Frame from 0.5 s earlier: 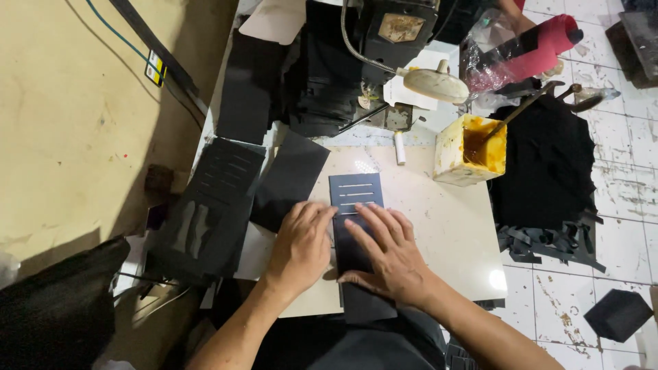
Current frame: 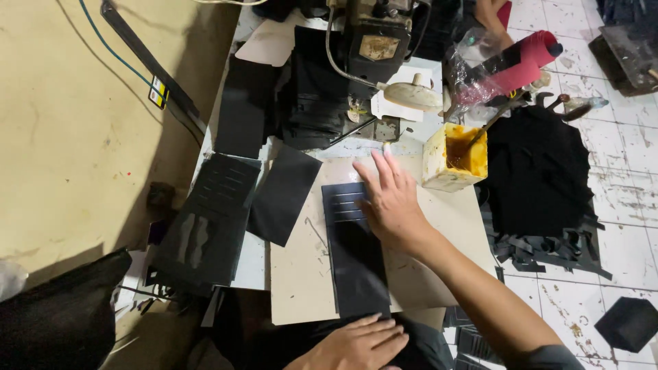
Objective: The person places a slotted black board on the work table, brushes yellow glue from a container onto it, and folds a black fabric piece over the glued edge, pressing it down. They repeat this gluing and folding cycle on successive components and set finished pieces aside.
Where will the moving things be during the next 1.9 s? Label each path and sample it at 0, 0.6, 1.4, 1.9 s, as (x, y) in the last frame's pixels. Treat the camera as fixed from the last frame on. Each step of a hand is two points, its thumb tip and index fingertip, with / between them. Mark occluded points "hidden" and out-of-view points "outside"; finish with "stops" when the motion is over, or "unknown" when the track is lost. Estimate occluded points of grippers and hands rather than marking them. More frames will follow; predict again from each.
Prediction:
left hand: (398, 369)/(405, 337) (323, 288)/(317, 263) (347, 243)/(343, 220) (346, 253)/(342, 230)
right hand: (359, 203)/(356, 163) (339, 201)/(340, 147) (407, 216)/(437, 172) (382, 237)/(401, 188)

